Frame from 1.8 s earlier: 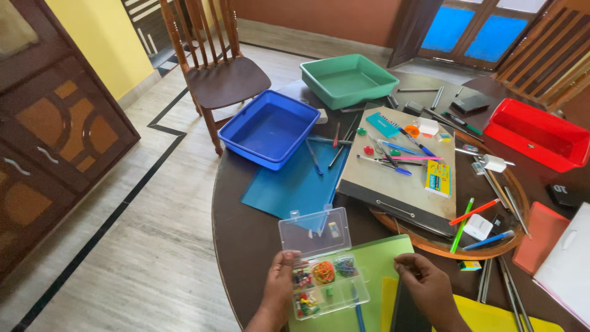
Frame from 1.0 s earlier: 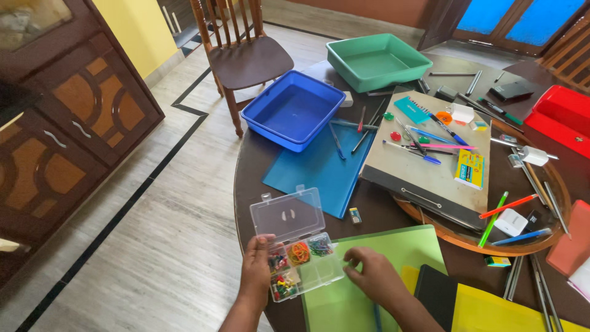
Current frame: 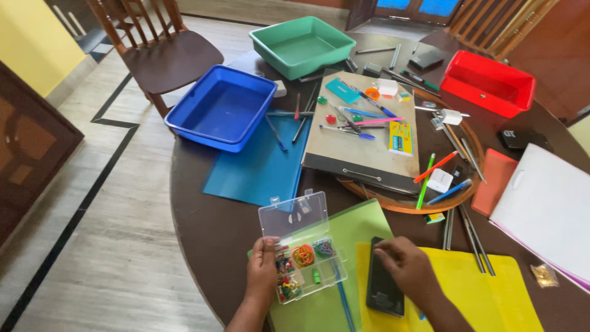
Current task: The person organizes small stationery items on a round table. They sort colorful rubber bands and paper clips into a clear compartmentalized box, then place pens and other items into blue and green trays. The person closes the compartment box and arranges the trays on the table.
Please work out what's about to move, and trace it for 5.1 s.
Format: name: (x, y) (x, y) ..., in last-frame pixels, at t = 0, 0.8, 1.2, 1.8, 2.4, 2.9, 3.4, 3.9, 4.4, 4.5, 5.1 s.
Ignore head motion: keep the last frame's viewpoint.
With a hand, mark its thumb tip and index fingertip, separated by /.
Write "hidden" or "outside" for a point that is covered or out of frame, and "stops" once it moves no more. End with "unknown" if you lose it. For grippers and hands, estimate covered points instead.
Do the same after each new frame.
clear plastic compartment box: (302, 249) (332, 246) (327, 245) (329, 243) (298, 251) (296, 252) (285, 237) (368, 277) (387, 304) (385, 303) (367, 298)
small green eraser cap: (316, 276) (347, 279) (343, 277) (328, 278) (313, 278) (313, 280) (312, 266) (391, 316) outside outside outside
small pink eraser cap: hidden (398, 275) (334, 283) (337, 287) (305, 285) (305, 286) (303, 274) (381, 324) outside outside outside
small blue eraser cap: (422, 315) (422, 315) (422, 315) (342, 276) (303, 278) (302, 280) (302, 269) (385, 324) outside outside outside
small packet of gold pins: (544, 275) (544, 275) (544, 275) (544, 275) (544, 275) (544, 275) (544, 275) (552, 284) (527, 274) (531, 277) (530, 266)
left hand: (269, 242)/(278, 244) (297, 234)/(308, 236) (293, 234)/(305, 237) (298, 234)/(310, 237) (264, 242)/(275, 244) (262, 244)/(274, 245) (249, 238)/(263, 236) (328, 267)/(339, 267) (345, 297)/(353, 294) (341, 298)/(351, 296) (328, 296)/(338, 294)
right hand: (380, 255)/(381, 250) (396, 283)/(402, 277) (415, 283)/(426, 280) (348, 278)/(352, 270) (396, 241)/(397, 237) (382, 251)/(384, 248) (529, 297)/(529, 292) (534, 299)/(544, 281) (528, 283)/(533, 268) (523, 289)/(535, 272) (529, 278)/(528, 270)

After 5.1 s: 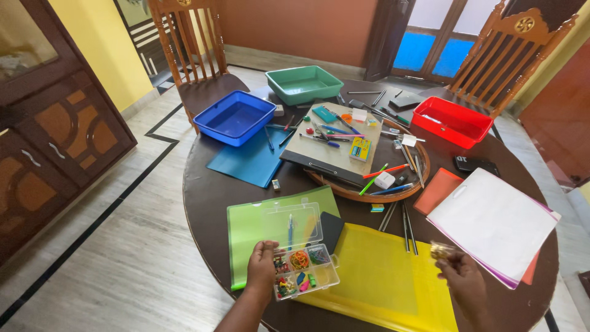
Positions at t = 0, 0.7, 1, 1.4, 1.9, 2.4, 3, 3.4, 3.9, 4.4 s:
clear plastic compartment box: (299, 251) (293, 247) (287, 242) (273, 216) (250, 198) (244, 199) (250, 199) (250, 198) (249, 207) (247, 204)
small green eraser cap: (312, 280) (308, 276) (301, 270) (283, 242) (251, 222) (245, 223) (248, 229) hidden hidden hidden
small pink eraser cap: (304, 286) (300, 283) (294, 276) (274, 248) (243, 225) (238, 226) (239, 231) (241, 231) (239, 234) (237, 238)
small blue eraser cap: (301, 278) (296, 276) (288, 269) (270, 239) (240, 215) (234, 218) (237, 222) (237, 222) (236, 225) (234, 228)
small packet of gold pins: (442, 252) (361, 246) (363, 254) (330, 225) (262, 221) (256, 223) hidden hidden hidden hidden
left hand: (268, 241)/(278, 245) (259, 240)/(270, 243) (253, 233)/(264, 236) (243, 207)/(252, 209) (229, 185)/(236, 191) (225, 187)/(232, 191) (230, 188)/(238, 193) (230, 187)/(239, 193) (230, 194)/(236, 200) (229, 191)/(237, 198)
right hand: (439, 260)/(443, 257) (372, 252)/(369, 243) (375, 249)/(369, 245) (340, 218)/(338, 217) (270, 218)/(273, 217) (262, 218)/(275, 215) (232, 196)/(231, 192) (228, 200)/(228, 197) (213, 229)/(217, 221) (226, 210)/(228, 203)

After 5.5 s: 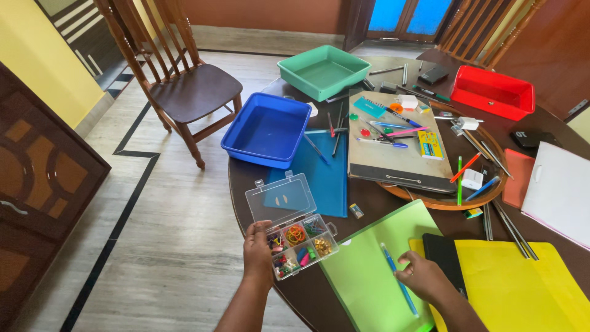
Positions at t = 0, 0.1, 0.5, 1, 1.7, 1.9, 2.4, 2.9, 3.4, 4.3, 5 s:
clear plastic compartment box: (292, 229) (292, 229) (307, 229) (345, 232) (352, 227) (337, 223) (309, 224) (303, 220) (283, 218) (118, 214) (121, 161)
small green eraser cap: (312, 252) (312, 253) (327, 256) (367, 259) (377, 253) (362, 249) (346, 245) (328, 241) (310, 237) (152, 225) (142, 170)
small pink eraser cap: (305, 259) (304, 260) (319, 265) (361, 266) (371, 260) hidden hidden hidden (305, 247) (146, 235) (136, 177)
small blue eraser cap: (301, 254) (301, 255) (316, 259) (356, 261) (366, 255) (353, 252) (337, 249) (319, 246) (301, 243) (142, 231) (133, 174)
small packet of gold pins: (323, 246) (323, 247) (339, 251) (379, 253) (387, 246) (373, 243) (354, 239) (337, 235) (319, 228) (162, 215) (152, 164)
black power bank: (444, 263) (444, 263) (444, 263) (489, 281) (486, 256) hidden hidden hidden hidden hidden hidden
black-capped pen: (381, 133) (381, 133) (381, 133) (381, 133) (381, 133) (381, 133) (380, 132) (422, 157) (422, 151) hidden hidden
left hand: (258, 223)/(270, 223) (258, 225)/(271, 224) (272, 226)/(285, 225) (313, 229)/(324, 230) (319, 228)/(330, 227) (309, 229)/(317, 229) (282, 226)/(290, 229) (275, 228)/(284, 226) (247, 229)/(258, 224) (80, 224)/(100, 218) (88, 164)/(106, 165)
right hand: (397, 274)/(402, 262) (395, 271)/(401, 264) (429, 275)/(451, 244) (476, 290)/(494, 266) (455, 219)/(452, 205) (436, 194)/(433, 185) (387, 145)/(389, 138) (424, 176)/(432, 178) (419, 180)/(421, 176) (255, 168)/(263, 152) (187, 148)/(193, 146)

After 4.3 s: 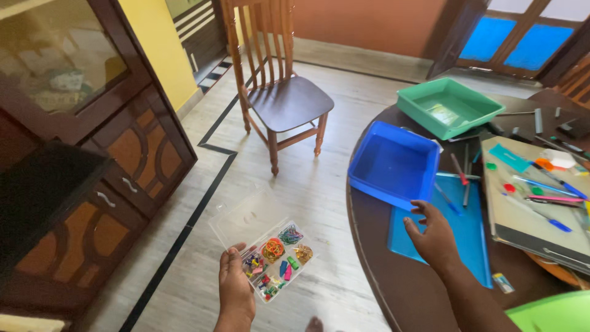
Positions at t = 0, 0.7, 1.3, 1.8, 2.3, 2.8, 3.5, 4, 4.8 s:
clear plastic compartment box: (263, 244) (248, 183) (267, 193) (270, 210) (272, 226) (270, 219) (277, 180) (297, 146) (392, 168)
small green eraser cap: (293, 263) (265, 192) hidden hidden (278, 242) (277, 235) (286, 198) (296, 156) (381, 182)
small pink eraser cap: (288, 273) (260, 199) hidden hidden hidden hidden hidden (287, 156) (372, 173)
small blue eraser cap: (283, 267) (257, 195) hidden hidden hidden hidden hidden (290, 155) (376, 178)
small packet of gold pins: (303, 254) (274, 187) (287, 206) (287, 226) (287, 243) (286, 235) (291, 193) (304, 155) (391, 186)
yellow push pin: hidden (329, 242) (329, 242) (329, 242) (331, 246) (323, 222) (296, 146) hidden hidden
left hand: (232, 250)/(245, 245) (220, 179)/(231, 180) (245, 184)/(254, 189) (253, 208)/(261, 213) (249, 222)/(255, 228) (246, 216)/(252, 222) (257, 174)/(264, 181) (279, 127)/(288, 134) (377, 143)/(383, 153)
right hand: (406, 220)/(414, 202) (306, 174)/(308, 171) (325, 223)/(328, 224) (333, 248)/(335, 252) (329, 246)/(333, 245) (320, 220)/(324, 222) (293, 145)/(297, 144) (302, 139)/(306, 134) (434, 216)/(430, 220)

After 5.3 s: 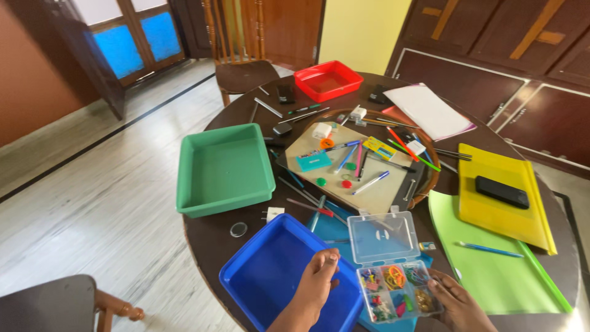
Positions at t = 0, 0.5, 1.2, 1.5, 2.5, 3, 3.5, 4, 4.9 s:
clear plastic compartment box: (392, 266) (510, 303) (506, 274) stops
small green eraser cap: (408, 303) outside hidden hidden hidden hidden hidden hidden hidden
small pink eraser cap: (401, 309) outside (491, 328) (491, 328) hidden hidden hidden hidden hidden
small blue eraser cap: (398, 301) outside hidden hidden hidden hidden hidden hidden hidden
small packet of gold pins: (425, 301) outside hidden hidden hidden hidden hidden hidden hidden
round green magnet: (321, 182) (321, 182) (321, 182) (321, 182) (293, 199) (279, 208) (287, 211) hidden hidden
round red magnet: (347, 184) (347, 184) (347, 184) (347, 184) (347, 184) (347, 184) (317, 202) (289, 220) hidden
round green magnet: (350, 166) (350, 166) (350, 166) (350, 166) (350, 166) (350, 166) (350, 166) (345, 173) (287, 216)
left hand: (332, 255)/(340, 255) (327, 257)/(335, 259) (266, 250)/(256, 237) (262, 257)/(251, 241) (285, 217)/(288, 214) (268, 204)/(276, 204) (271, 197)/(289, 201) (274, 202)/(286, 204) (275, 203)/(294, 204)
right hand: (433, 278)/(425, 272) outside/(517, 323) (556, 312)/(566, 309) (423, 295)/(427, 281) (323, 189)/(319, 181) (284, 204)/(284, 202) (346, 183)/(345, 181) (342, 167)/(341, 164) (290, 202)/(286, 199)

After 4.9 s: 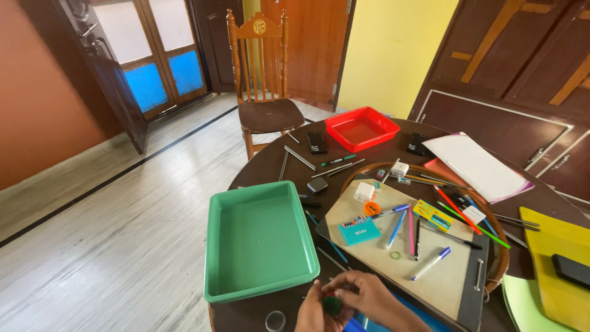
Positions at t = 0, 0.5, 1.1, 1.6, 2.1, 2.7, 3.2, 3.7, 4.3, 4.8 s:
round green magnet: hidden hidden outside outside outside (216, 286) hidden hidden hidden hidden
round red magnet: hidden hidden outside outside (310, 318) (247, 286) hidden hidden hidden hidden
round green magnet: (332, 303) (349, 319) outside outside outside (245, 286) (325, 260) (387, 329) (359, 299) (339, 277)
round red magnet: hidden hidden hidden hidden hidden hidden hidden (292, 231) (299, 228) (351, 263)
green plastic tray: (260, 241) (260, 241) (260, 241) (260, 241) (260, 241) (260, 241) (267, 241) (228, 216) (231, 183) (214, 161)
left hand: (315, 282)/(338, 283) (340, 303)/(345, 297) (356, 328)/outside outside outside/(347, 329) (234, 266)/(245, 268) (237, 242)/(210, 219) (181, 206)/(179, 191) (191, 172)/(190, 165) (184, 171)/(174, 168)
right hand: (339, 290)/(333, 284) outside/(351, 311) outside outside outside (220, 298)/(224, 272) (323, 242)/(320, 239) (383, 303)/(386, 301) (289, 220)/(297, 218) (333, 249)/(338, 250)

